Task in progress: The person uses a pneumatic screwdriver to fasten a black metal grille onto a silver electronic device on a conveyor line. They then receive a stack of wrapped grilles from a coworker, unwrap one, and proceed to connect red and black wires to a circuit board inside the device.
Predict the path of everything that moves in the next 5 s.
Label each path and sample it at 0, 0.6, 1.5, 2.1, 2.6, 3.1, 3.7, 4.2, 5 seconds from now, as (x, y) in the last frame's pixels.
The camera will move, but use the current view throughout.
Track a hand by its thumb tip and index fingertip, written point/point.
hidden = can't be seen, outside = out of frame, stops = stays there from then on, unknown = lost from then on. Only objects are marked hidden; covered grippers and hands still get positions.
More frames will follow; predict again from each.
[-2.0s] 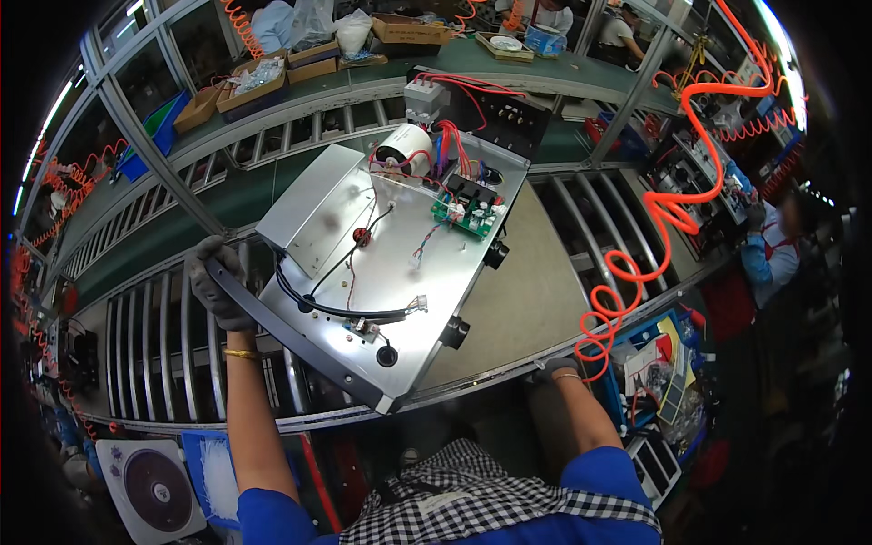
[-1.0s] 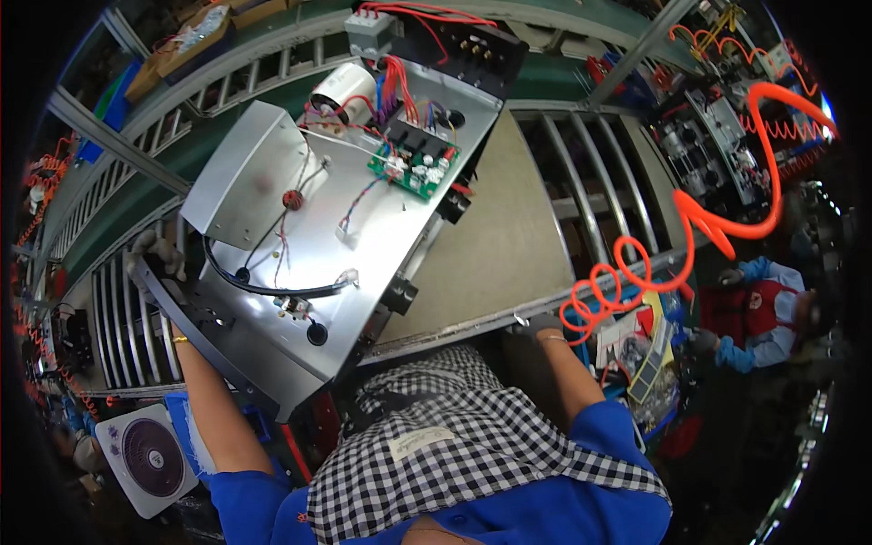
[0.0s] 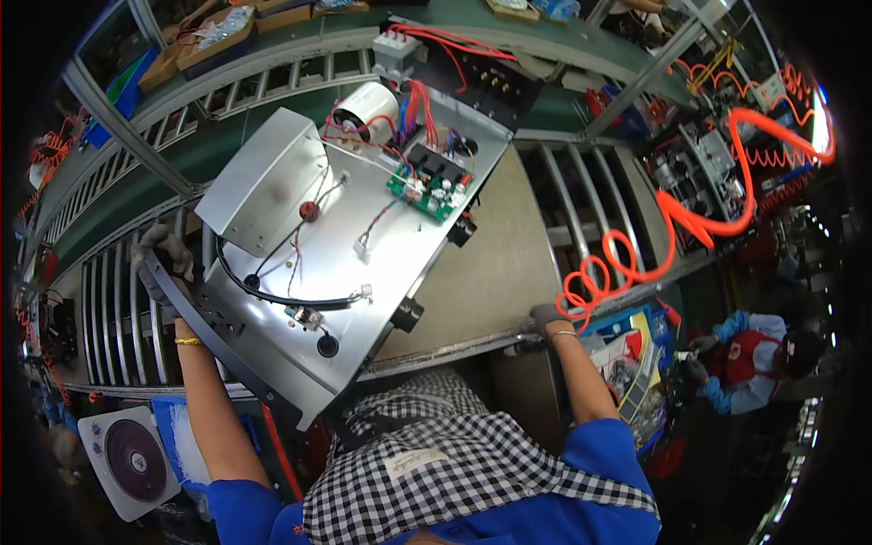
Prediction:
silver device chassis with black grille fitted: (346, 229) (339, 232) (431, 226) (460, 228) (433, 273) (433, 273) hidden hidden hidden
plastic-wrapped black grille: hidden hidden hidden (192, 543) (192, 543) (192, 543) (192, 543) (192, 543) (207, 529)
left hand: (133, 268)/(156, 237) (141, 248)/(166, 220) (319, 316)/(321, 301) (437, 236)/(414, 207) (393, 322)/(395, 312) (272, 477)/(271, 468) (269, 535)/(262, 539) stops
right hand: (525, 315)/(532, 303) (515, 120)/(521, 108) (674, 269)/(674, 254) (678, 288)/(673, 266) (614, 250)/(597, 225) (401, 385)/(383, 346) (172, 495)/(174, 487) (176, 543)/(172, 541) (175, 541)/(172, 524)

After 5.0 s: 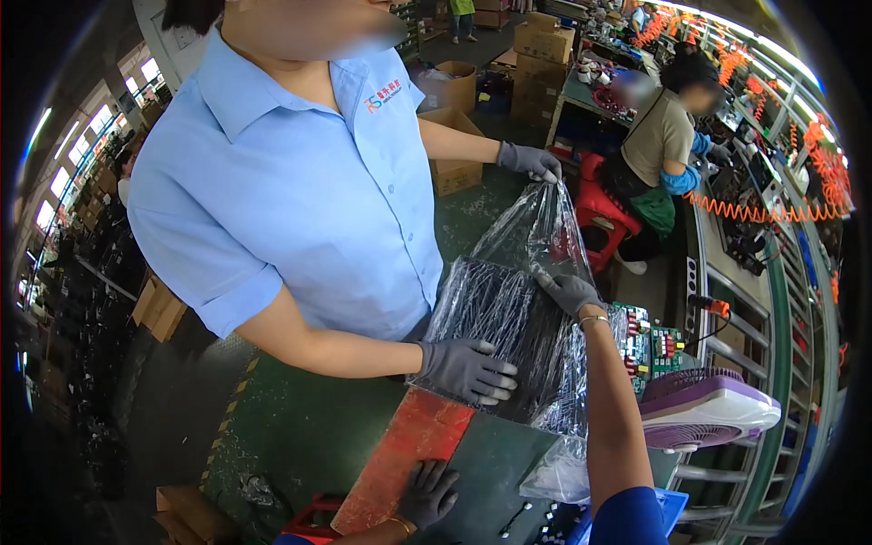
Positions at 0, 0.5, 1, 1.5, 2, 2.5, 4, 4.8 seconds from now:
plastic-wrapped black grille: (511, 341) (509, 345) (513, 344) (503, 347) (507, 351) (507, 347) (516, 386) (476, 457)
left hand: (457, 496)/(456, 476) (454, 494)/(453, 476) (409, 363)/(407, 353) (437, 341)/(421, 327) (433, 346)/(416, 327) (438, 344)/(418, 350) (410, 394)/(401, 379) (423, 502)/(471, 477)
right hand: (542, 278)/(555, 288) (545, 276)/(557, 285) (548, 276)/(559, 286) (525, 273)/(544, 283) (521, 276)/(537, 276) (543, 268)/(552, 276) (528, 389)/(551, 356) (483, 523)/(501, 494)

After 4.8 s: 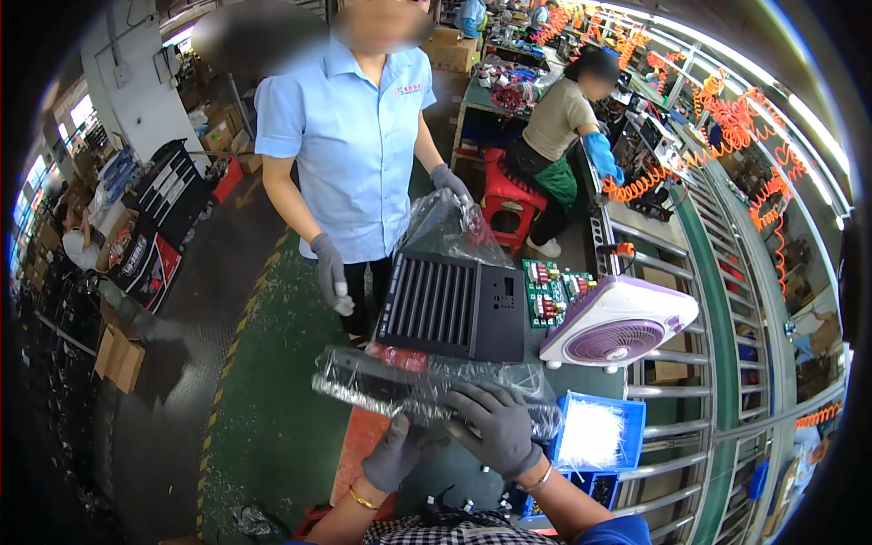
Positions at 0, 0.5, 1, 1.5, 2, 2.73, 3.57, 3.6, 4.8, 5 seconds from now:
plastic-wrapped black grille: (433, 388) (465, 431) (600, 488) (577, 535) (579, 535) (437, 477) (430, 490) (432, 491) (512, 544) (518, 543)
open silver device chassis with white capacitor: hidden hidden hidden hidden hidden (719, 391) (719, 391) (719, 391) (727, 409) (727, 399)
small black wires with white plugs: (461, 504) (472, 503) (482, 502) (501, 474) (521, 461) (523, 446) (515, 470) stops
left hand: (398, 417)/(433, 401) (389, 440)/(424, 434) (390, 412)/(413, 411) (390, 406)/(408, 403) (386, 419)/(405, 416) (363, 478)/(380, 473) (383, 487)/(386, 490) (385, 488)/(388, 491) (458, 464)/(445, 447) (456, 462)/(442, 446)
right hand: (452, 428)/(457, 393) (441, 477)/(445, 428) (477, 508)/(479, 490) (477, 487)/(484, 462) (484, 497)/(489, 472) (499, 487)/(506, 470) (503, 488)/(509, 469) (507, 489)/(513, 471) (722, 459)/(710, 449) (719, 456)/(711, 448)

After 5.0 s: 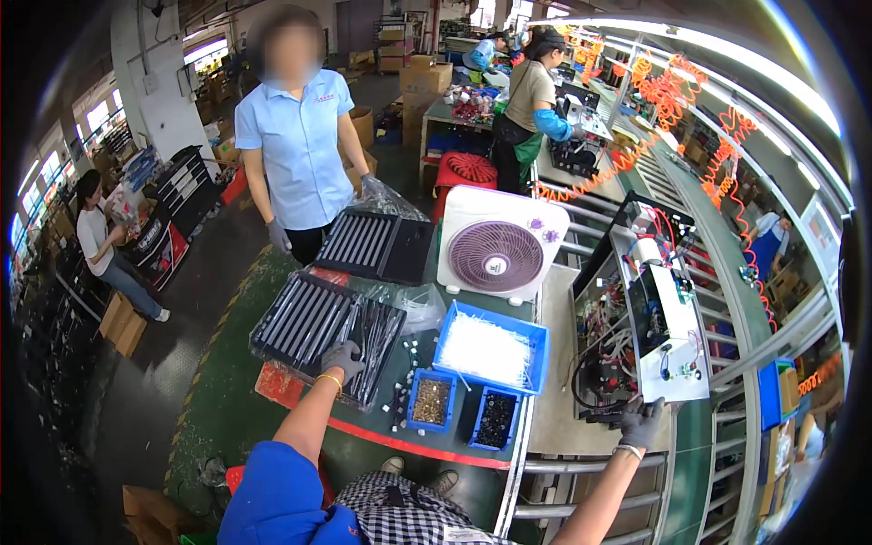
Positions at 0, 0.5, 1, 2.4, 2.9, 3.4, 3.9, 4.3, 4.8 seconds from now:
plastic-wrapped black grille: (327, 334) (334, 340) (366, 333) stops
open silver device chassis with white capacitor: (640, 313) (646, 327) (650, 368) (658, 501) (654, 494) stops
pair of thick red power wires: (664, 229) (664, 229) (664, 229) (661, 419) (703, 370) (705, 388) (712, 383) (717, 383) (724, 387)
left hand: (363, 368)/(354, 353) (364, 365)/(355, 350) (355, 362)/(349, 347) (692, 418)/(714, 406) (730, 386)/(735, 378) (730, 393)/(731, 392) stops
right hand: (663, 399)/(653, 391) (661, 396)/(654, 391) (656, 452)/(653, 445) outside (684, 457)/(697, 441) (670, 430)/(674, 435) (699, 449)/(699, 451) (688, 441)/(690, 455) (693, 444)/(695, 452)

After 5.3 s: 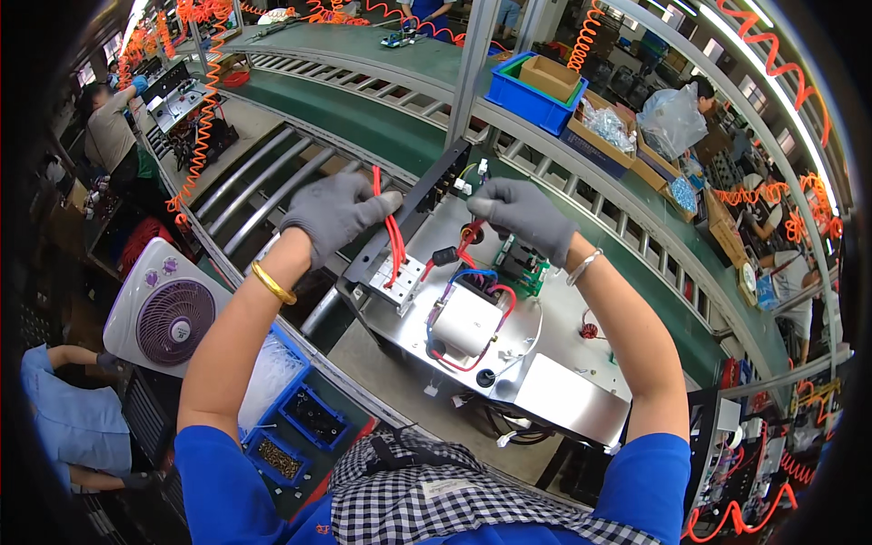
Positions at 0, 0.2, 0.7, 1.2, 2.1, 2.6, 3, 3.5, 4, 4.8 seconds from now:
pair of thick red power wires: (388, 225) (398, 184) stops
red wire with black ferrite and white plug: (459, 251) (460, 248) (478, 247) (477, 243) (481, 246) (460, 252) (460, 250) (460, 254) (476, 273) (476, 277)
left hand: (386, 202)/(366, 199) (454, 197)/(451, 148) (520, 243)/(505, 247) (530, 242)/(511, 250) (518, 244)/(499, 246) (488, 254)/(473, 246) (487, 254)/(470, 245) (490, 253)/(474, 247) (478, 262)/(476, 257) (477, 268)/(478, 261)
right hand: (464, 214)/(472, 218) (490, 219)/(492, 221) (555, 263)/(546, 255) (539, 231)/(527, 259) (538, 247)/(532, 240) (612, 363)/(607, 348) (600, 395)/(591, 388) (609, 396)/(598, 392) (612, 398)/(604, 391) (600, 404)/(596, 390)

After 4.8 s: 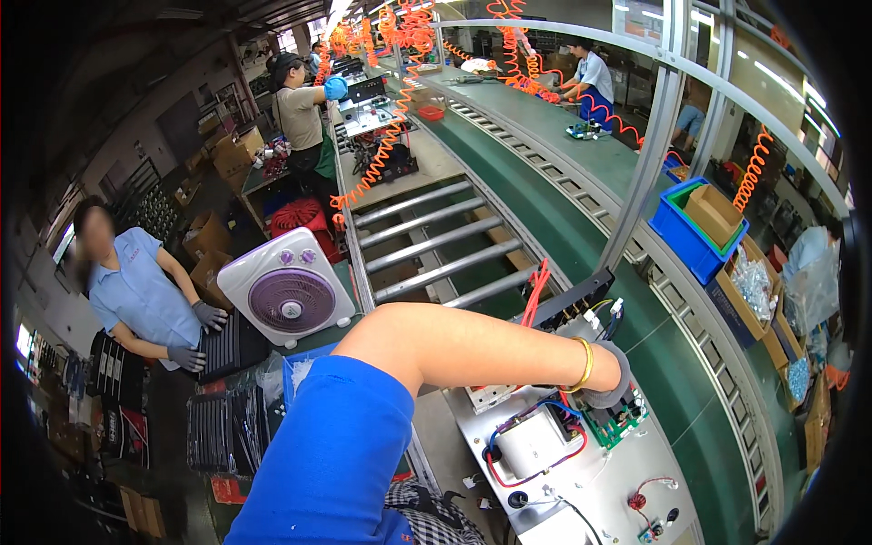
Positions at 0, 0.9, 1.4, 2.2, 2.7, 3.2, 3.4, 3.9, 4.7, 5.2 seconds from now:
red wire with black ferrite and white plug: (572, 405) hidden hidden hidden (561, 393) (567, 384) stops
thin yellow wire with white plug: (599, 308) (599, 308) (599, 308) (599, 308) (599, 308) (599, 308) (585, 362) hidden hidden (614, 328)
left hand: (580, 395)/(585, 388) (574, 390)/(580, 386) (593, 386)/(596, 382) (593, 378)/(590, 374) (582, 390)/(574, 386) (596, 379)/(582, 366) (634, 342)/(625, 336) (668, 325)/(660, 321) (661, 333)/(660, 325) (590, 395)/(585, 377)
right hand: outside outside (633, 538)/outside outside/(630, 533) outside outside outside (621, 436)/(626, 420) (605, 404)/(607, 393) (653, 432)/(653, 424)

